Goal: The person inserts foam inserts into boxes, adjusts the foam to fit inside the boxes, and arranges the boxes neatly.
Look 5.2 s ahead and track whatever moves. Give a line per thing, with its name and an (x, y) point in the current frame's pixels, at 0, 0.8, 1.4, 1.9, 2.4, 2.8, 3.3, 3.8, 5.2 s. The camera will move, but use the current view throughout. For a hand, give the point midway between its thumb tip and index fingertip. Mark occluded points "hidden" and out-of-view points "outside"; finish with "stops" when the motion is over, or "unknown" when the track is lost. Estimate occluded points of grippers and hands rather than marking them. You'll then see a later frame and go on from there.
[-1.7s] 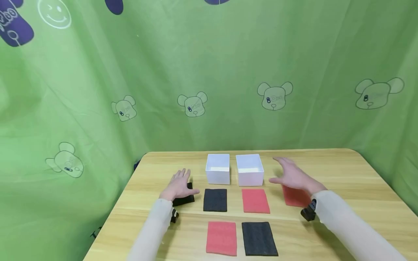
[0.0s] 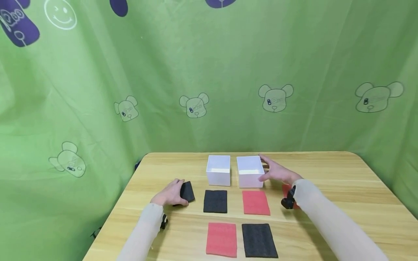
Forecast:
black foam square: (185, 193) (197, 166) (223, 163) (239, 166) (249, 166) (253, 166) stops
left hand: (197, 189) (209, 164) (234, 162) (250, 164) (259, 164) (263, 165) (264, 165) (265, 165) (262, 165)

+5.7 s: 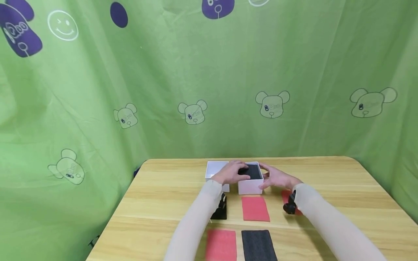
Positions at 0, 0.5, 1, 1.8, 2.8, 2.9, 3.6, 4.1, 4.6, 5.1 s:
black foam square: (219, 212) (219, 212) (219, 212) (219, 212) (219, 212) (219, 212) (215, 209) (213, 206) stops
left hand: (258, 171) (252, 171) (252, 172) (246, 171) (221, 201) (221, 203) (220, 206) (219, 201) (217, 202) (220, 205)

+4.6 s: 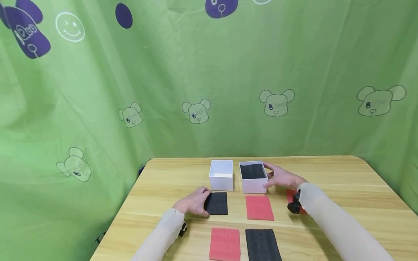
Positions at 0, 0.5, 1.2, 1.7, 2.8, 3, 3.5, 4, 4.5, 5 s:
black foam square: (216, 204) (217, 205) (218, 201) (229, 185) (253, 170) (253, 171) (253, 170) stops
left hand: (221, 201) (224, 204) (223, 200) (234, 186) (258, 170) (259, 169) (260, 171) (264, 169) (266, 168) (268, 169)

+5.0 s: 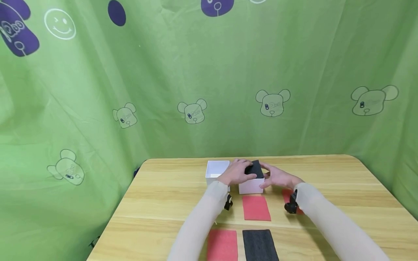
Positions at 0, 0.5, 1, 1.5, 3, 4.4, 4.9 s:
left hand: (264, 169) (266, 169) (266, 170) (265, 171) (264, 172) (261, 233) (266, 243)

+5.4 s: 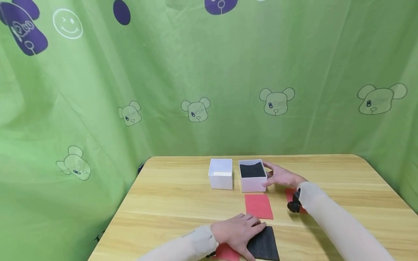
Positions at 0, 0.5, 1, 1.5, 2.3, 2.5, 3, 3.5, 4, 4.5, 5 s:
black foam square: (263, 244) (260, 245) (261, 245) (258, 223) (249, 177) (252, 173) (254, 170) stops
left hand: (270, 240) (270, 240) (271, 240) (267, 220) (256, 177) (259, 174) (261, 170) (262, 169) (265, 170) (268, 169) (268, 167)

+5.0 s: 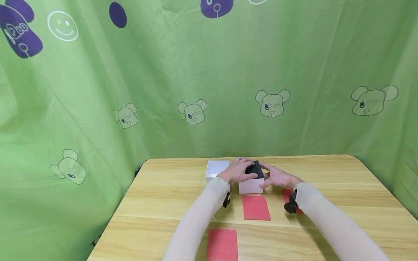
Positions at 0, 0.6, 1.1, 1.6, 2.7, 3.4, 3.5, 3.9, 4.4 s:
left hand: (266, 168) (266, 169) (267, 171) (267, 170) (259, 172) (256, 171) (253, 169) (237, 168) (223, 168)

